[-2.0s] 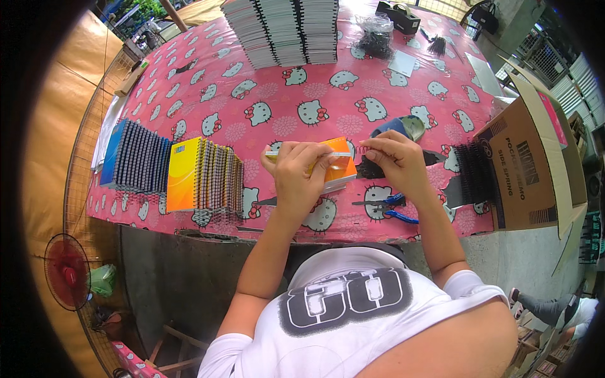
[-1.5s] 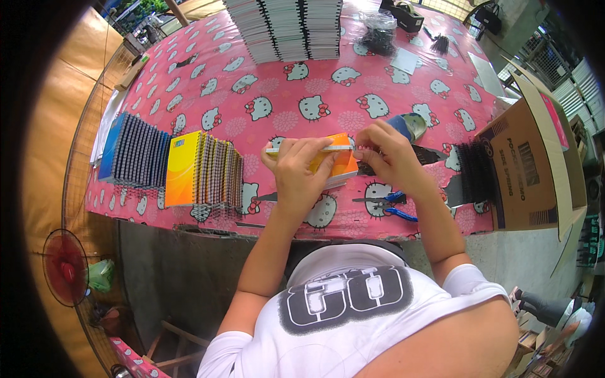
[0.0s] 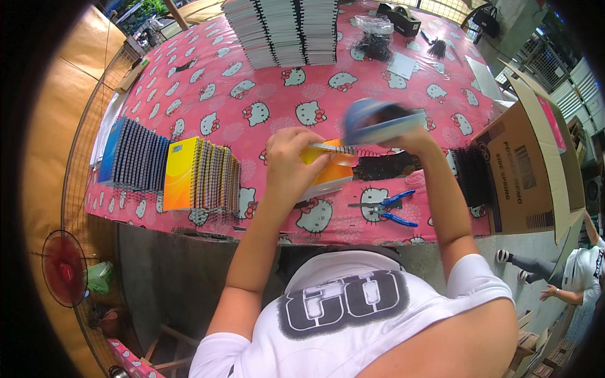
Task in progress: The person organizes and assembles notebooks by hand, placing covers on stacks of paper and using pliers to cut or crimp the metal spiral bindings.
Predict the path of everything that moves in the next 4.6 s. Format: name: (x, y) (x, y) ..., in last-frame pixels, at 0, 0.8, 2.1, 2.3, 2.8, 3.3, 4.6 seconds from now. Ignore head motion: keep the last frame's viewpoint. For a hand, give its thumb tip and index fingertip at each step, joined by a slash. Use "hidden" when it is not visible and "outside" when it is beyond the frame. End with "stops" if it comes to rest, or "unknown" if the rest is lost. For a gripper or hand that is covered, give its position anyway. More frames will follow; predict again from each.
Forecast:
yellow-orange notebook: (320, 154) (317, 160) (295, 163) (295, 167) (231, 196) (187, 174) (177, 175)
yellow-orange notebook: (332, 175) (332, 175) (332, 175) (332, 175) (332, 175) (332, 175) (298, 173)
blue slide sandal: (383, 123) (337, 110) (380, 127) stops
black spiral coil: (338, 149) (334, 146) (328, 154) (312, 151) (257, 171) (174, 162) (192, 174)
left hand: (326, 154)/(318, 139) (288, 154)/(283, 135) (305, 168)/(305, 154) (290, 172)/(285, 157) (228, 201)/(205, 180) (168, 198)/(164, 192) (290, 326)/(324, 327)
right hand: (380, 141)/(365, 118) (343, 133)/(327, 113) (306, 160)/(310, 148) (303, 165)/(301, 153) (233, 194)/(217, 174) (176, 138)/(180, 128) (300, 191)/(290, 189)

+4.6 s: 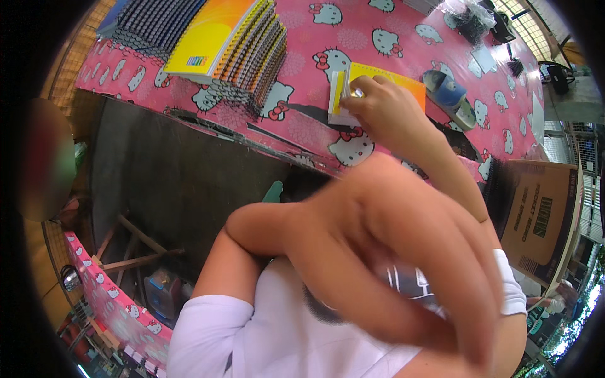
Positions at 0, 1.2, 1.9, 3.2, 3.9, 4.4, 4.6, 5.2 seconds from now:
yellow-orange notebook: (386, 93) (407, 85) (421, 83) (429, 86) (419, 88) (404, 88) (400, 90) (436, 76)
blue slide sandal: (449, 97) (449, 97) (449, 97) (449, 94) (484, 90) (406, 51) (407, 52) (461, 102)
black spiral coil: hidden hidden (475, 121) (462, 106) (432, 86) (413, 81) (409, 80) (449, 86)
left hand: (461, 331)/(481, 327) (401, 98)/(403, 85) (408, 91)/(408, 84) (402, 101)/(414, 85) (388, 83)/(390, 57) (364, 73)/(365, 45) (355, 73)/(357, 47) (402, 109)/(406, 96)
right hand: (358, 113)/(347, 105) (398, 114)/(412, 96) (448, 127)/(450, 112) (457, 111)/(467, 101) (449, 88)/(455, 68) (421, 67)/(421, 44) (428, 68)/(430, 46) (421, 186)/(434, 164)

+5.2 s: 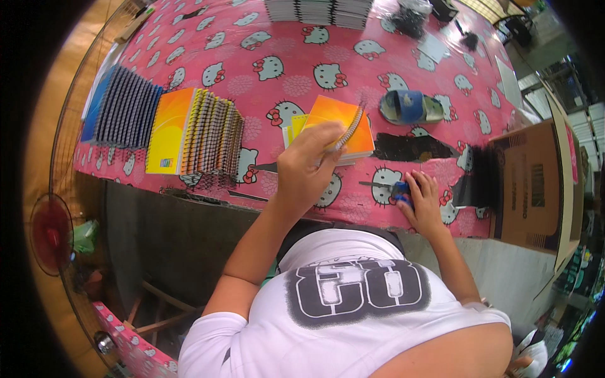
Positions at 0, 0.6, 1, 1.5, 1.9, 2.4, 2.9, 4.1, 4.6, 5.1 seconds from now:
yellow-orange notebook: (336, 123) (338, 125) (318, 129) (166, 103) (180, 125) (174, 130) stops
yellow-orange notebook: (350, 145) (350, 145) (350, 145) (350, 145) (350, 145) (330, 132) (327, 135) (340, 128) (335, 141) (326, 131)
blue-handled pliers: (399, 190) (364, 168) (407, 187) stops
black spiral coil: (352, 127) (355, 119) (334, 119) (203, 94) (205, 131) (191, 130) stops
left hand: (343, 147)/(340, 136) (335, 146)/(336, 137) (312, 143)/(306, 129) (122, 185)/(127, 154) (133, 157)/(155, 132) (154, 172)/(154, 125) (229, 130)/(239, 112) (312, 128)/(318, 103) (318, 132)/(318, 115) (309, 127)/(304, 110)
right hand: (403, 200)/(409, 177) (373, 170)/(368, 168) (414, 188)/(425, 171) (177, 78)/(176, 57) (190, 92)/(189, 67) (311, 159)/(303, 152) (313, 159)/(301, 151) (360, 138)/(368, 119) (357, 136)/(357, 115) (354, 134)/(368, 104)

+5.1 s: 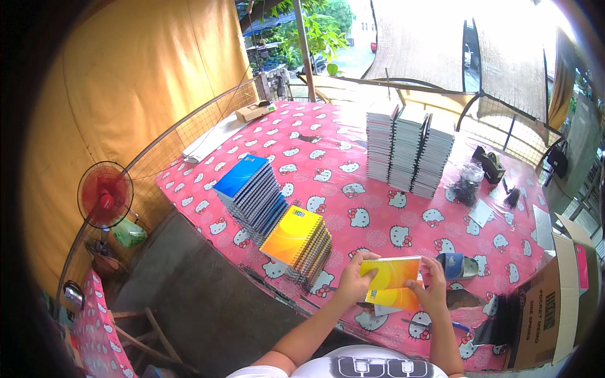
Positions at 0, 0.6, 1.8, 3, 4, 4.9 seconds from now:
blue slide sandal: (457, 266) (457, 266) (457, 266) (457, 266) (462, 268) (429, 246)
black spiral coil: hidden hidden (446, 274) (418, 272) (412, 278) (421, 275)
left hand: (378, 270)/(378, 257) (402, 274)/(403, 267) (409, 279)/(410, 269) (406, 283)/(409, 273) (409, 282)/(404, 269) (375, 264)/(377, 253)
right hand: (407, 280)/(421, 260) (412, 286)/(418, 273) (439, 276)/(443, 268) (418, 280)/(425, 277) (450, 261)/(452, 252) (426, 261)/(425, 239)

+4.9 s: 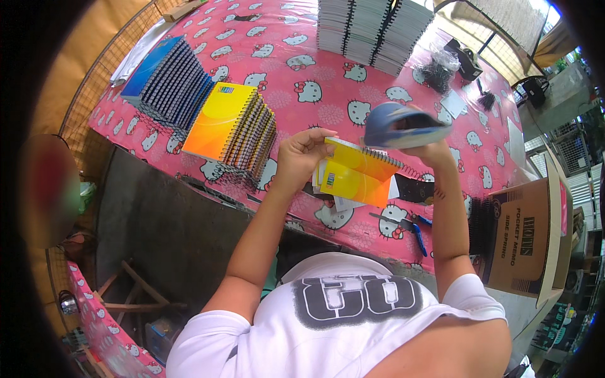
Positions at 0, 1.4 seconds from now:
yellow-orange notebook: (359, 163) (357, 130)
blue slide sandal: (405, 127) (424, 163)
black spiral coil: (392, 163) (369, 123)
left hand: (333, 147)/(334, 132) (355, 139)/(345, 129)
right hand: (398, 145)/(396, 117) (420, 227)/(435, 207)

